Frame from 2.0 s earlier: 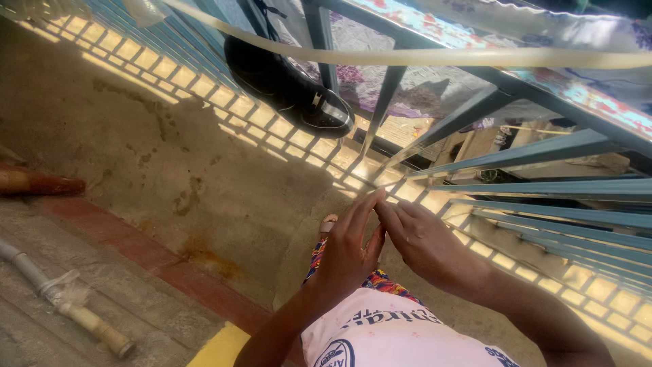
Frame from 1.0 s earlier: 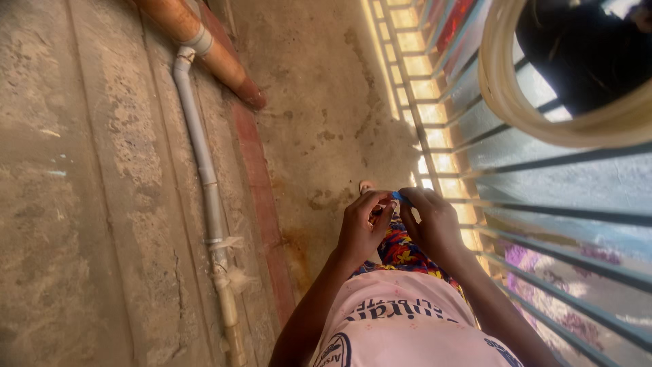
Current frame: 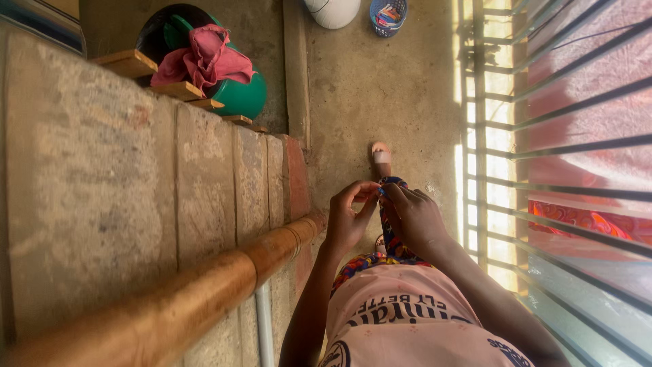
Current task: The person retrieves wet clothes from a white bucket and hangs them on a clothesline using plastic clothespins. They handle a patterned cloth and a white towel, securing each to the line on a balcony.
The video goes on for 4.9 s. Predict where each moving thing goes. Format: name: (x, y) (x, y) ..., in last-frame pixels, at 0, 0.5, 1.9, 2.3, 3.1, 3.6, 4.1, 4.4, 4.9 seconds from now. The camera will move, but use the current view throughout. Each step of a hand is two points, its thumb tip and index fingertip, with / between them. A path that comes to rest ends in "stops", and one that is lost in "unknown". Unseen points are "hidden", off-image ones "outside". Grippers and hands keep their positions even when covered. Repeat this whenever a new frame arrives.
white cloth with grey leaf pattern: hidden outside outside outside outside outside (370, 19) (372, 10) outside
blue and lime-green clothespins: (382, 190) hidden hidden hidden hidden outside (391, 49) (393, 46) (397, 42)
left hand: (378, 194)/(379, 188) (328, 3)/outside outside/(340, 11) outside outside outside/(315, 2) (346, 50)/(347, 59) (351, 37)/(353, 46) outside/(372, 15)
right hand: (386, 205)/(387, 193) outside outside outside outside outside (388, 45)/(388, 51) (393, 53)/(395, 55) (394, 42)/(394, 44)

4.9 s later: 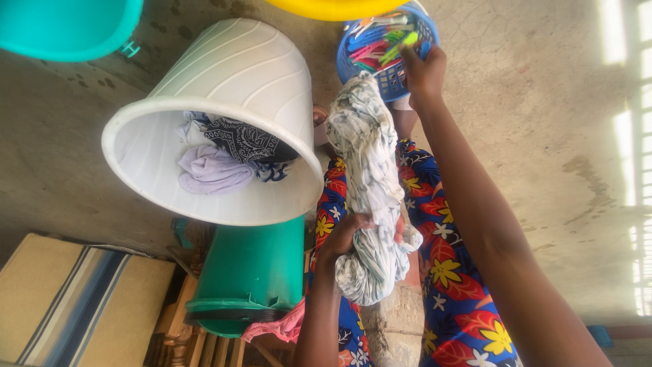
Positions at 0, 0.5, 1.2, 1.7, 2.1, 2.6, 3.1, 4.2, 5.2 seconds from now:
white cloth with grey leaf pattern: (369, 186) (368, 198) (373, 196) (375, 199) (374, 198) (375, 200) (379, 222) outside outside
blue and lime-green clothespins: (410, 41) (405, 84) (388, 70) (380, 79) (387, 26) (391, 33) (396, 42) outside outside
left hand: (369, 224)/(395, 217) (370, 232)/(393, 232) (372, 230)/(398, 228) (376, 237)/(399, 238) (376, 240)/(398, 239) (375, 244)/(391, 239) (381, 266)/(402, 267) outside outside
right hand: (403, 47)/(410, 56) (400, 84)/(408, 74) (392, 80)/(394, 55) (392, 81)/(381, 54) (390, 28)/(395, 24) (381, 24)/(393, 27) (384, 45)/(393, 35) outside outside

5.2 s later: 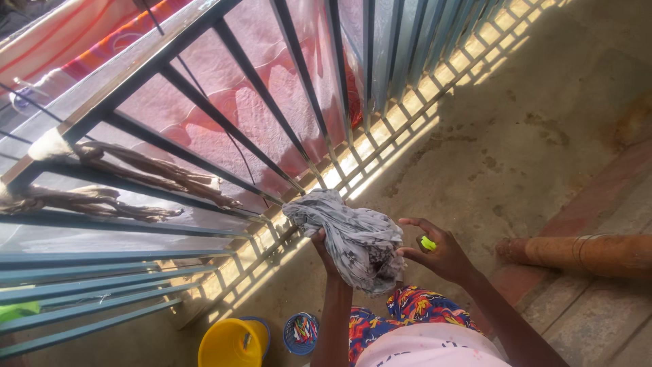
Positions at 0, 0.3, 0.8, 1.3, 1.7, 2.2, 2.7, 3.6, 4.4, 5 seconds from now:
white cloth with grey leaf pattern: (351, 236) (379, 173) (479, 69) (582, 9) outside outside outside outside outside outside
blue and lime-green clothespins: (427, 244) (477, 177) (558, 23) outside outside outside hidden hidden outside outside
left hand: (318, 228)/(334, 209) (357, 168)/(372, 159) (476, 62)/(499, 69) (581, 3)/(595, 16) outside outside outside outside outside outside
right hand: (401, 255)/(403, 225) (469, 170)/(459, 184) (547, 6)/(529, 20) outside outside outside outside outside outside outside

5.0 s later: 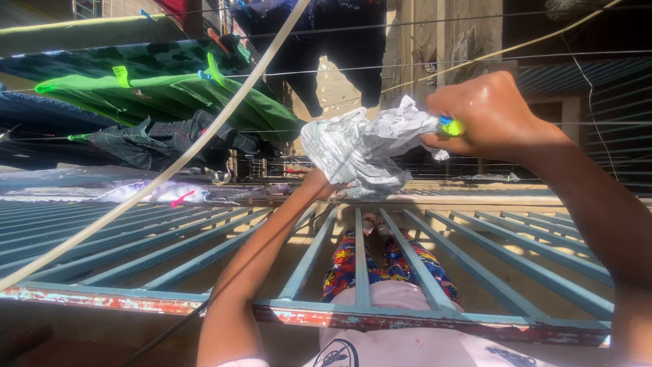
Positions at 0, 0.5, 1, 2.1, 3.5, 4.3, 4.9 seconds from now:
white cloth with grey leaf pattern: (367, 148) (372, 132) (391, 150) (363, 111) (412, 133) (392, 132) (396, 120)
blue and lime-green clothespins: (450, 126) (413, 142) (483, 146) (601, 118) (475, 135) (450, 149) (525, 109)
left hand: (348, 184)/(347, 163) (367, 155)/(365, 127) (335, 132)/(342, 130) (173, 48)/(187, 48) (407, 124)/(422, 113) (379, 99)/(379, 70) (294, 84)/(297, 66)
right hand: (425, 140)/(435, 112) (380, 139)/(410, 123) (464, 159)/(486, 138) (533, 137)/(561, 121) (441, 147)/(452, 111) (434, 164)/(440, 152) (491, 121)/(494, 120)

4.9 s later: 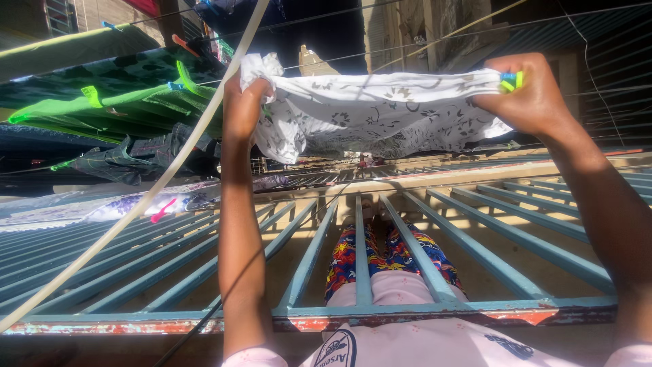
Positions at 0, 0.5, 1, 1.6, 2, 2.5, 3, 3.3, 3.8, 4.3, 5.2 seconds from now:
white cloth with grey leaf pattern: (377, 110) (349, 107) (348, 123) (348, 127) (334, 137) (346, 132) (351, 117) (347, 135) (345, 94) (346, 103) (337, 139)
blue and lime-green clothespins: (510, 82) (392, 126) (418, 111) (430, 93) (444, 109) (455, 117) (429, 96) (441, 134) (463, 48) (405, 70) (396, 133)
left hand: (266, 86)/(267, 65) (351, 94)/(345, 63) (293, 107)/(306, 83) (284, 128)/(280, 109) (241, 145)/(245, 139) (252, 116)/(252, 98) (280, 119)/(275, 113) (251, 144)/(253, 145) (233, 114)/(227, 99) (274, 128)/(262, 106) (247, 148)/(250, 143)
right hand: (477, 99)/(479, 97) (362, 148)/(365, 102) (373, 111)/(388, 119) (388, 92)/(395, 101) (412, 118)/(427, 124) (427, 118)/(449, 118) (409, 89)/(429, 95) (420, 155)/(450, 136) (456, 56)/(457, 59) (403, 70)/(403, 55) (399, 132)/(393, 128)

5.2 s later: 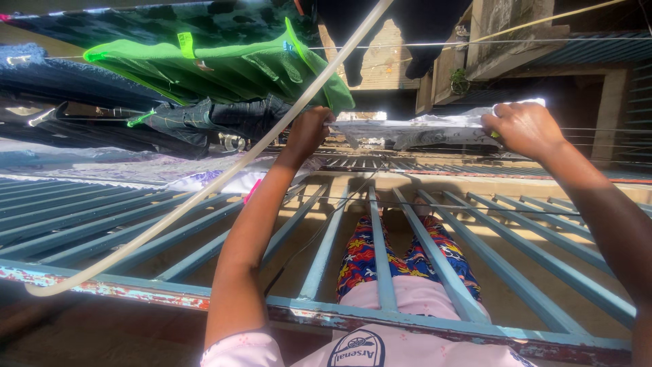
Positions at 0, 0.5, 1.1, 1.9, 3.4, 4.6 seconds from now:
white cloth with grey leaf pattern: (428, 131) (446, 124) (388, 119) (375, 134) (369, 142) (372, 153)
blue and lime-green clothespins: (494, 134) (544, 94) (365, 103) (353, 119) (358, 109) (344, 164)
left hand: (325, 125)/(330, 120) (346, 136)/(345, 123) (363, 132)/(353, 115) (350, 127)/(347, 124) (348, 136)/(347, 131) (337, 166)/(345, 162)
right hand: (499, 133)/(492, 128) (520, 91)/(520, 100) (383, 71)/(377, 68) (345, 95)/(361, 101) (343, 102)/(353, 111) (345, 147)/(357, 148)

